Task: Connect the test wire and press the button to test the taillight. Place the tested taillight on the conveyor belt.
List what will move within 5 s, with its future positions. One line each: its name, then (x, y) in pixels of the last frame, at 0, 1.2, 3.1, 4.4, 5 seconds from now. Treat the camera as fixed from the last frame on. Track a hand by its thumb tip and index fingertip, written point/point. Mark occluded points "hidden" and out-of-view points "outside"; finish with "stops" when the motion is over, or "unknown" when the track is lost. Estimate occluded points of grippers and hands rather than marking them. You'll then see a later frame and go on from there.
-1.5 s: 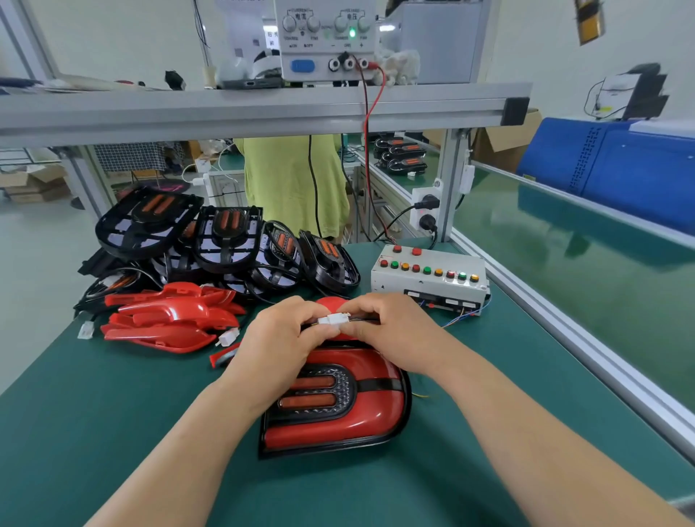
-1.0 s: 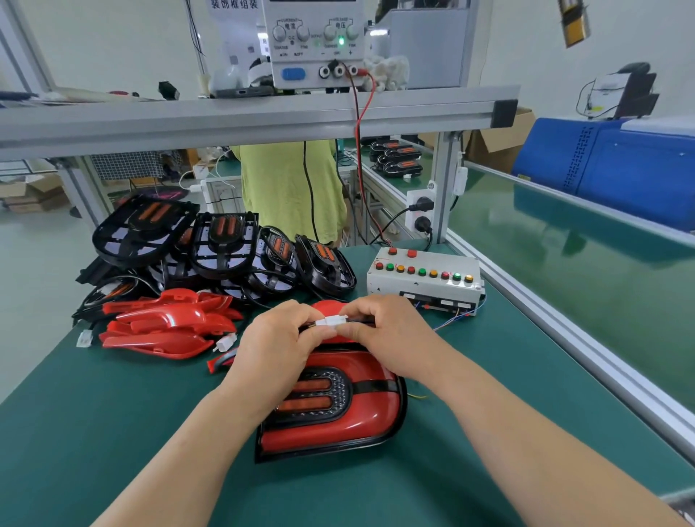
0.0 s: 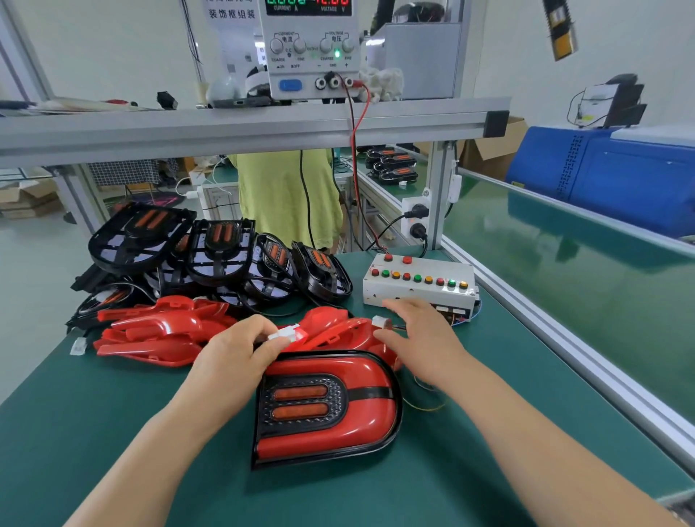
red and black taillight: (326, 407) (286, 326) (271, 370) (357, 338) (431, 314)
test wire with white connector: (380, 323) (362, 337) stops
left hand: (290, 333)/(280, 346) (198, 291)/(198, 351) (232, 318)/(254, 340) (318, 298)/(348, 331) (370, 290)/(399, 310)
right hand: (374, 330)/(381, 302) (297, 343)/(301, 328) (303, 323)/(265, 347) (383, 293)/(365, 299) (460, 270)/(442, 279)

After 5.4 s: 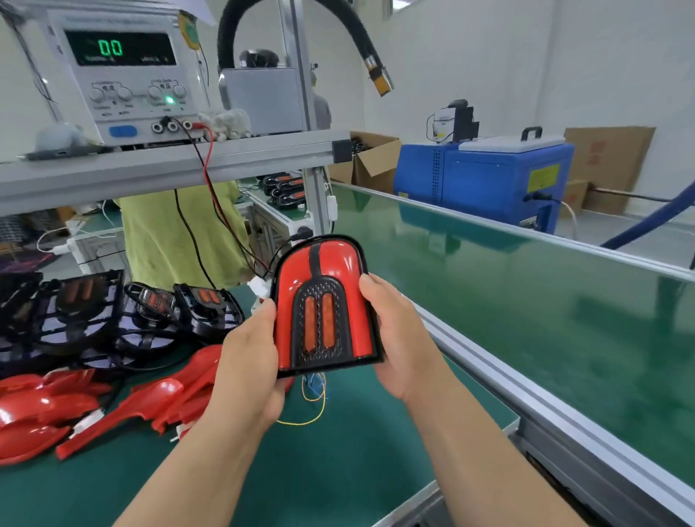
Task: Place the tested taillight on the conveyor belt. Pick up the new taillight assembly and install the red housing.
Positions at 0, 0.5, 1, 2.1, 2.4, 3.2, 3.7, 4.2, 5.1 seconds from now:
red and black taillight: (323, 306) (398, 289) (504, 281) (691, 370) (686, 379) (676, 381) (676, 381) hidden hidden
left hand: (279, 297)/(300, 298) (357, 278)/(376, 291) (453, 280)/(470, 283) (627, 361)/(664, 369) (623, 374)/(651, 381) (530, 325)/(549, 333) (374, 335)/(392, 331) (223, 357)/(241, 344) outside
right hand: (355, 278)/(336, 285) (434, 272)/(416, 267) (553, 272)/(531, 264) outside outside outside (472, 335)/(457, 311) (276, 345)/(250, 333) (42, 334)/(29, 317)

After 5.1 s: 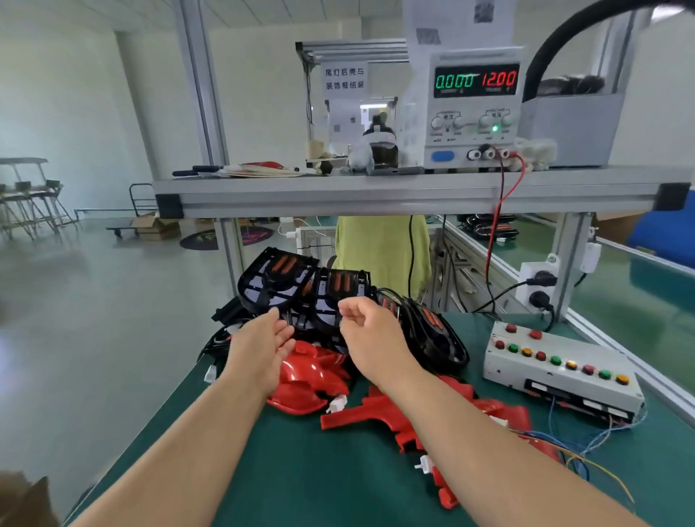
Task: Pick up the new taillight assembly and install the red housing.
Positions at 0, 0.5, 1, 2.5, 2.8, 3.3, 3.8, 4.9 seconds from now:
black taillight assembly with cable: (277, 278) (280, 280) (277, 274) (389, 521) (376, 510) (378, 505) (373, 507) (378, 505)
curved red housing piece: (377, 411) (377, 411) (377, 411) (377, 411) (377, 411) (377, 411) (393, 408) (382, 424)
left hand: (278, 315)/(278, 316) (249, 295)/(255, 301) (245, 300)/(253, 301) (319, 343)/(329, 321) (337, 358)/(335, 361) (368, 399)/(362, 387) (373, 420)/(370, 407) (371, 443)/(387, 423)
right hand: (346, 322)/(335, 303) (287, 319)/(289, 317) (266, 279)/(263, 300) (413, 474)/(430, 492) (401, 452)/(419, 453) (414, 453)/(432, 467) (429, 463)/(427, 450) (465, 503)/(480, 521)

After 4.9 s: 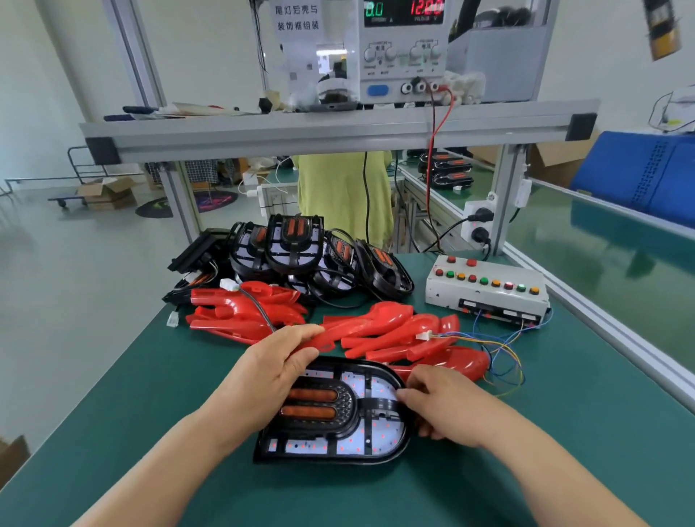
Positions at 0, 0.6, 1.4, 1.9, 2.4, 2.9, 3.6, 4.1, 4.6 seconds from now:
black taillight assembly with cable: (335, 411) (333, 410) (336, 370) (338, 369) (344, 369) (349, 371) stops
curved red housing piece: (328, 338) (326, 384) (341, 362) (355, 393) (360, 396) (364, 401) (361, 400) (363, 399) (358, 405)
left hand: (314, 348)/(328, 331) (304, 408)/(319, 377) (315, 378)/(324, 356) (326, 408)/(345, 389) (335, 412)/(350, 392) (336, 411)/(352, 389) (331, 410)/(349, 390) (330, 411)/(354, 394) (344, 413)/(351, 389)
right hand: (396, 389)/(408, 401) (387, 371)/(393, 374) (391, 348)/(380, 340) (399, 350)/(394, 355) (393, 351)/(387, 363) (378, 372)/(374, 351) (399, 352)/(374, 359) (376, 371)/(368, 353) (369, 402)/(376, 354)

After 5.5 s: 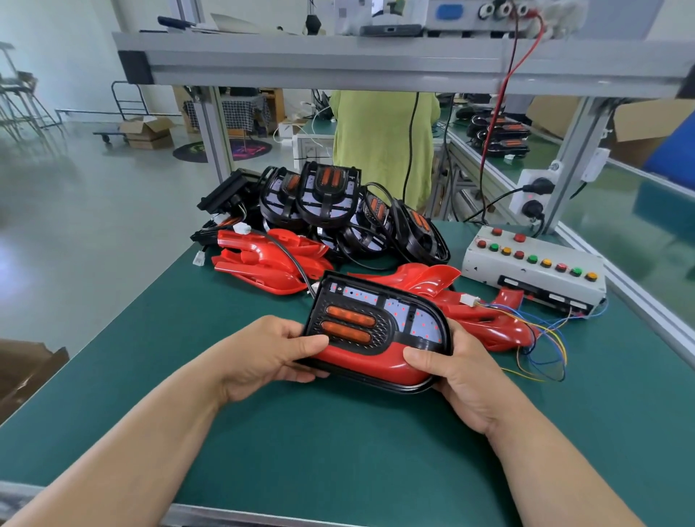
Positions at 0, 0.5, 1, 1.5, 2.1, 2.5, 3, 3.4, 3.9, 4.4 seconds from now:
curved red housing piece: (271, 254) (271, 254) (271, 254) (271, 254) (271, 254) (271, 254) (271, 254) (271, 254) (282, 243) (279, 242)
left hand: (326, 343)/(332, 353) (321, 352)/(328, 350) (330, 348)/(331, 351) (322, 349)/(325, 352) (323, 359)/(327, 357) (324, 357)/(326, 356) (293, 278)/(292, 285) (332, 257)/(332, 250) (280, 234)/(278, 217) (287, 244)/(281, 233)

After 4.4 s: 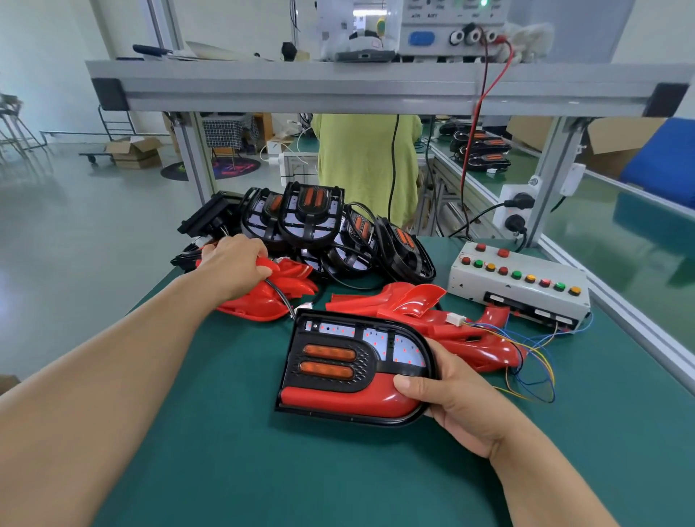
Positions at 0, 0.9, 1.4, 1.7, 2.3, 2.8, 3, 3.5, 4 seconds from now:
curved red housing piece: (258, 267) (384, 329) (374, 339) (374, 338) (377, 342) (381, 344) (382, 343) (383, 350) (382, 342)
left hand: (269, 266)/(264, 255) (401, 369)/(404, 317) (340, 341)/(354, 311) (329, 327)/(352, 314) (324, 326)/(362, 313) (323, 326)/(358, 311) (325, 327)/(362, 314) (352, 334)/(359, 327) (322, 326)/(359, 313)
right hand: (393, 388)/(384, 340) (418, 330)/(387, 329) (406, 342)/(389, 332) (392, 365)/(387, 334) (396, 391)/(388, 334) (396, 390)/(388, 334) (395, 390)/(388, 334) (398, 348)/(388, 336) (422, 330)/(389, 334)

